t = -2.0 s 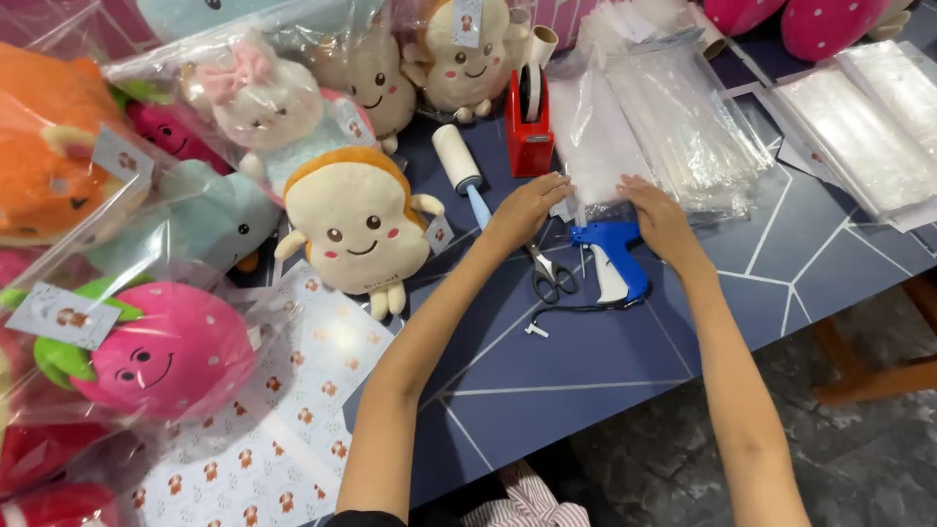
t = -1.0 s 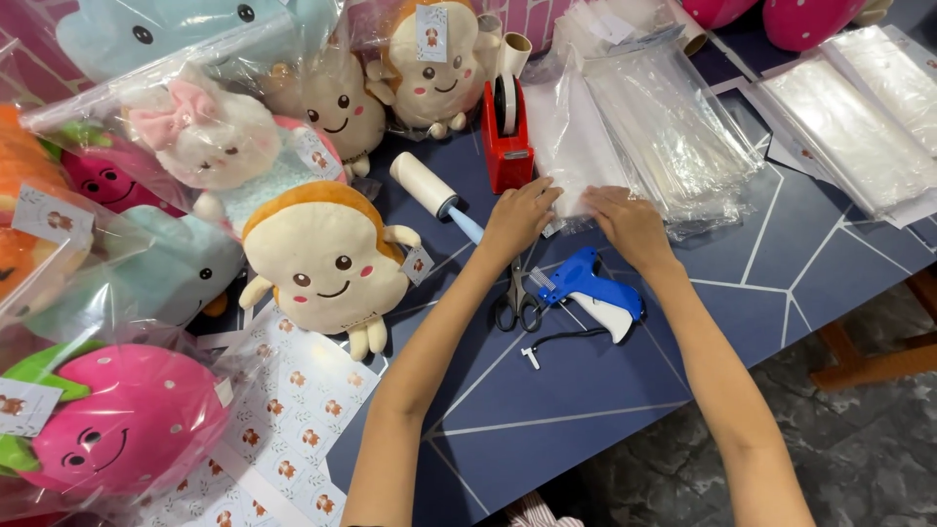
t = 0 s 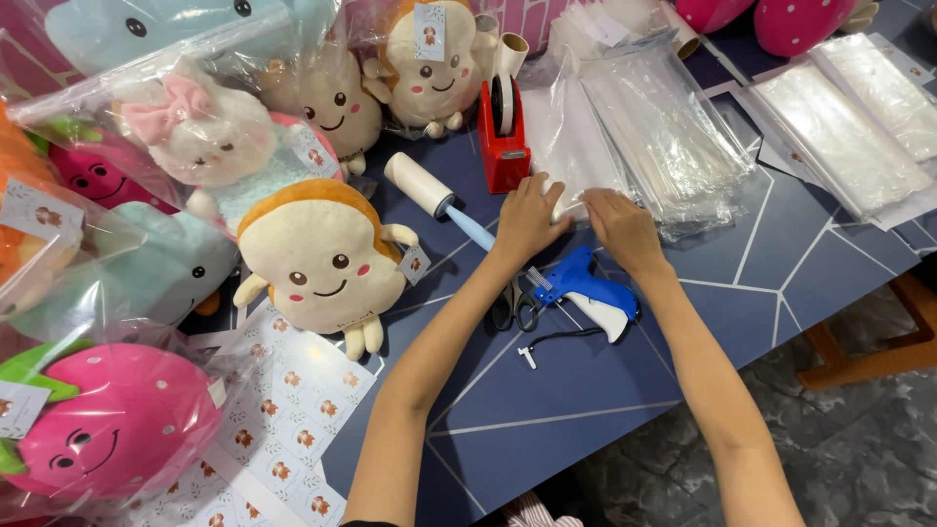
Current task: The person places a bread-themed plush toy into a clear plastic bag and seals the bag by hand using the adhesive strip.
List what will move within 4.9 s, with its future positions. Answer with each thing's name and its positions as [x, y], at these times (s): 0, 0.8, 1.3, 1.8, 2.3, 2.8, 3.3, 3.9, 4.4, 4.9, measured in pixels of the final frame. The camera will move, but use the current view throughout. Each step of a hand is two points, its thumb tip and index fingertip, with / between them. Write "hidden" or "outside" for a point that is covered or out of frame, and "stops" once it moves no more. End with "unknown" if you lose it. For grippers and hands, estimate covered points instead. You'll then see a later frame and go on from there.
clear plastic bag: [572, 146] [570, 148] [574, 149] [593, 175] [605, 188] [641, 203] [626, 184] [477, 244] [522, 281] [426, 327]
left hand: [570, 217]/[561, 186] [572, 218]/[563, 181] [587, 209]/[563, 177] [587, 218]/[563, 176] [583, 217]/[561, 178] [572, 215]/[559, 172] [487, 147]/[530, 145] [357, 242]/[356, 231] [315, 245]/[313, 223] [256, 285]/[382, 237]
right hand: [584, 203]/[585, 201] [591, 207]/[593, 211] [598, 194]/[603, 206] [660, 177]/[650, 183] [677, 188]/[665, 193] [763, 171]/[740, 176] [848, 191]/[824, 175] [545, 223]/[582, 151] [600, 199]/[591, 225] [510, 317]/[522, 322]

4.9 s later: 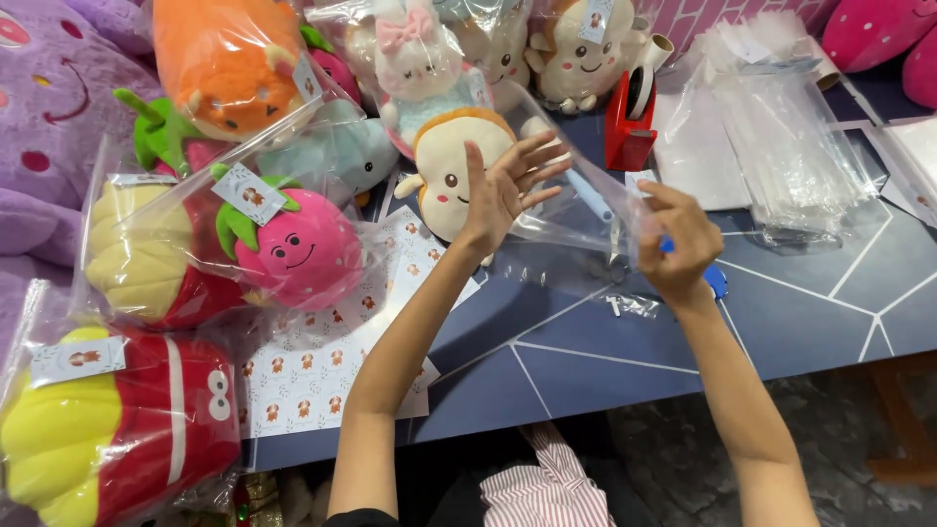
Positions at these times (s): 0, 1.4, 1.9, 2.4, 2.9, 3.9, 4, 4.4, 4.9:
bread-shaped plush toy: [461, 176] [461, 176] [461, 176] [461, 176] [469, 176] [561, 59] [557, 63] [504, 103] [502, 109]
clear plastic bag: [564, 220] [498, 254] [491, 256] [489, 261] [491, 271] stops
left hand: [465, 139]/[555, 134] [436, 167]/[433, 156] [432, 164]/[431, 163] [430, 175]/[428, 177] [449, 220]/[453, 223] [447, 200]/[442, 192] [445, 202]/[443, 185] [450, 204]/[450, 179] [456, 212]/[452, 178]
right hand: [646, 212]/[647, 230] [564, 159]/[561, 151] [559, 158]/[556, 200] [573, 164]/[561, 154] [478, 162]/[487, 123] [587, 82]/[597, 58] [585, 87]/[594, 59] [531, 121]/[539, 68] [526, 119]/[524, 89]

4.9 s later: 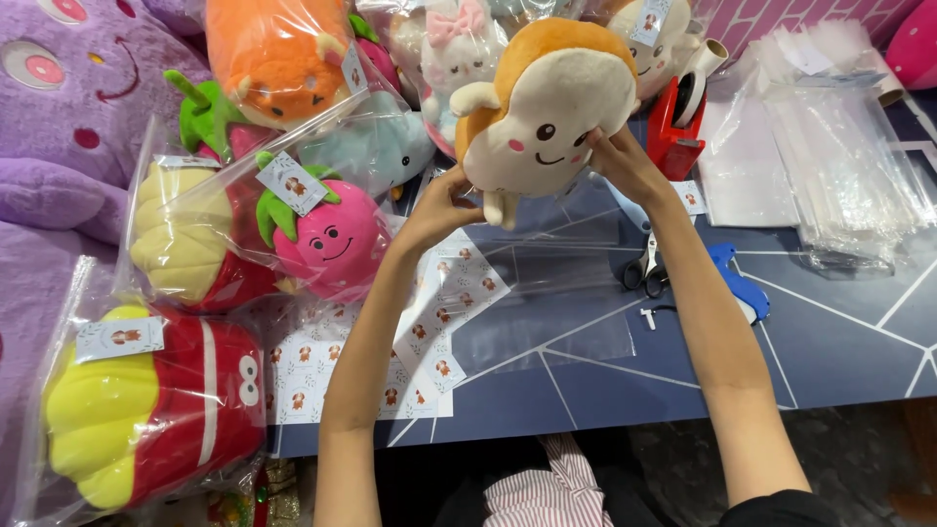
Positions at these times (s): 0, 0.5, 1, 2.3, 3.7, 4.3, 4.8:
bread-shaped plush toy: [550, 113] [557, 117] [565, 110] [552, 131] [540, 141] [534, 150] [514, 155]
left hand: [495, 215]/[493, 181] [500, 216]/[501, 178] [476, 209]/[478, 207] [474, 199]/[479, 195] [483, 199]/[472, 148] [511, 205]/[481, 152] [507, 199]/[470, 165]
right hand: [581, 127]/[578, 95] [593, 131]/[577, 125] [592, 125]/[598, 86] [576, 152]/[586, 101] [574, 141]/[585, 77] [557, 142]/[567, 103] [544, 242]/[528, 234]

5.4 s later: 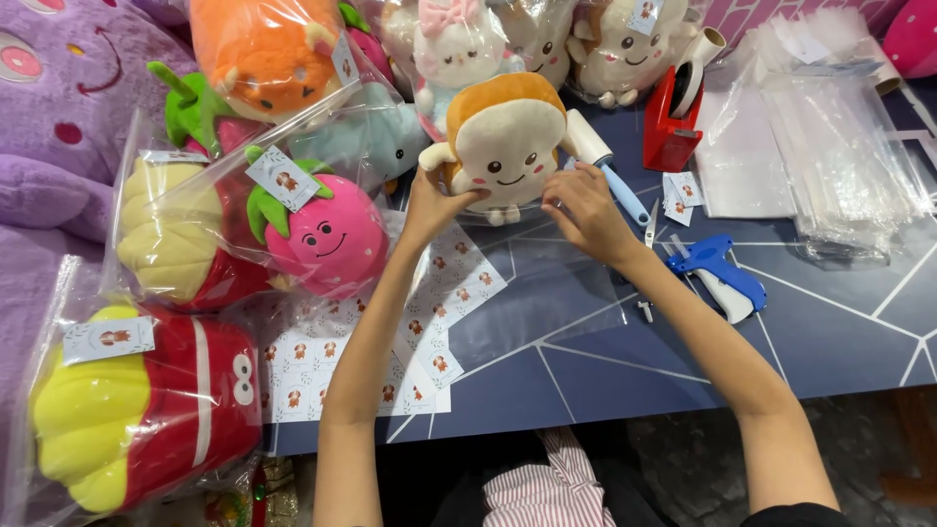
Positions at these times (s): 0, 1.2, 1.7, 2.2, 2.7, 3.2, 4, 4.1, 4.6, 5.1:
bread-shaped plush toy: [505, 145] [494, 133] [498, 138] [505, 145] [509, 150] [510, 150] [501, 163] [504, 171] [509, 179] [516, 187]
clear plastic bag: [520, 271] [521, 268] [524, 267] [523, 272] [523, 275] [524, 277] [526, 284] [526, 286] [537, 291] [556, 294]
left hand: [496, 192]/[456, 150] [486, 176]/[449, 141] [486, 185]/[452, 150] [488, 190]/[456, 154] [491, 192]/[459, 157] [497, 191]/[459, 154] [495, 197]/[459, 166] [497, 207]/[460, 175] [449, 208]/[440, 178] [469, 244]/[443, 170]
right hand: [540, 206]/[547, 205] [579, 185]/[580, 181] [575, 183]/[579, 182] [567, 193]/[566, 187] [572, 189]/[572, 184] [568, 176]/[565, 154] [565, 172]/[558, 160] [565, 178]/[560, 167] [574, 179]/[574, 163] [580, 179]/[580, 160]

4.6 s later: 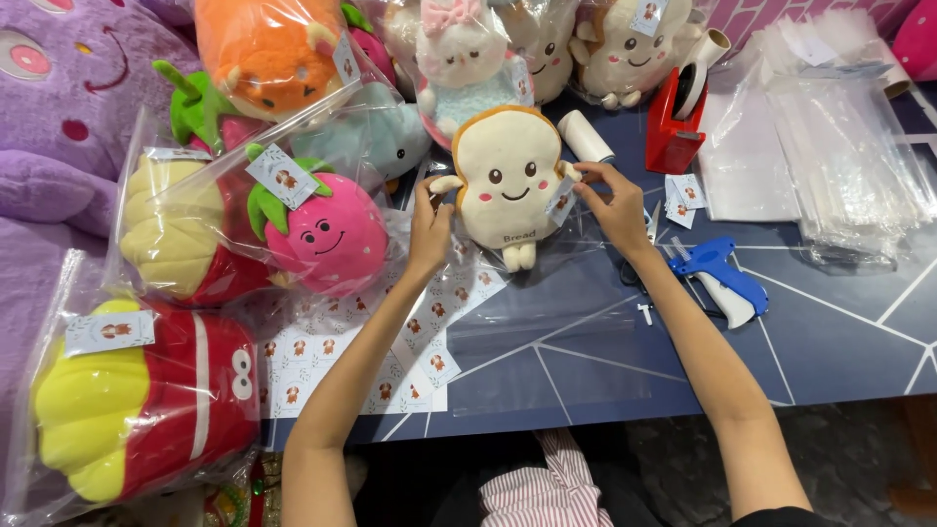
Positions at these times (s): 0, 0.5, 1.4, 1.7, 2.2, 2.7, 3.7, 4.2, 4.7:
bread-shaped plush toy: [509, 180] [516, 188] [509, 179] [504, 193] [503, 201] [510, 209] [504, 194] stops
clear plastic bag: [536, 293] [555, 296] [527, 277] [515, 282] [507, 286] [520, 274] [518, 263] [515, 246] [514, 235]
left hand: [449, 208]/[441, 179] [469, 245]/[443, 170] [442, 174]/[438, 150] [435, 176]/[447, 169] [430, 173]/[441, 181] [437, 169]/[448, 171] [476, 163]/[453, 136] [485, 165]/[460, 136] [468, 171]/[416, 96]
right hand: [575, 180]/[575, 165] [580, 181]/[581, 162] [573, 163]/[564, 154] [568, 175]/[558, 163] [555, 160]/[553, 166] [557, 141]/[556, 154] [554, 167]/[555, 164] [572, 156]/[555, 147] [566, 159]/[575, 156]

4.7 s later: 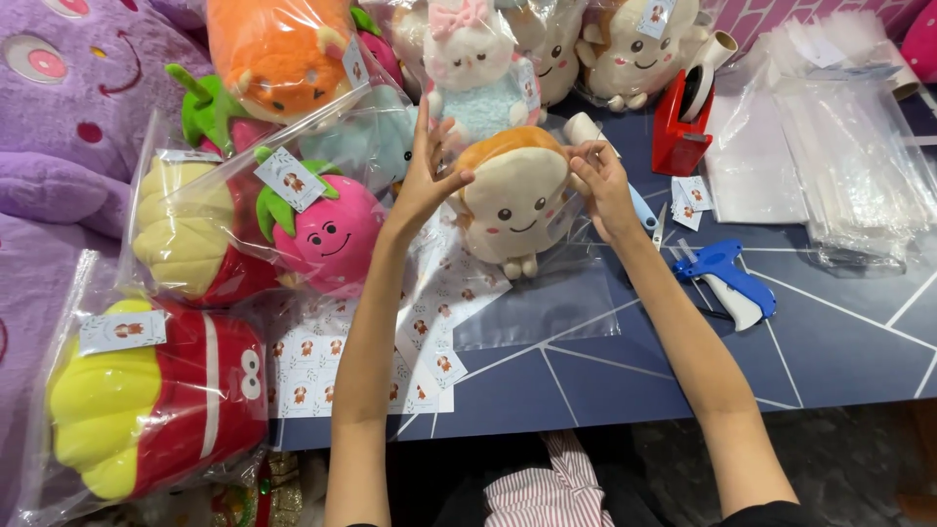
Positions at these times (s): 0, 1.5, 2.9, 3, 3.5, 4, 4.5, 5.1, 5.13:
bread-shaped plush toy: [514, 196] [511, 200] [520, 191] [514, 191] [520, 196] [545, 196] [552, 198] [538, 203] [538, 205]
clear plastic bag: [520, 234] [505, 165] [515, 148] [512, 148] [523, 147] [553, 161] [571, 150] [530, 142] [530, 142]
left hand: [474, 171]/[422, 96] [474, 201]/[467, 125] [466, 147]/[472, 117] [459, 134]/[476, 147] [444, 116]/[460, 113] [561, 209]/[537, 178] [524, 198]/[538, 180] [438, 144]/[462, 127] [440, 143]/[460, 124]
right hand: [572, 159]/[581, 156] [572, 180]/[571, 160] [582, 154]/[572, 134] [601, 142]/[575, 137] [602, 142]/[619, 153] [573, 196]/[599, 206] [602, 162]/[582, 173] [622, 127]/[617, 131] [621, 126]/[617, 130]

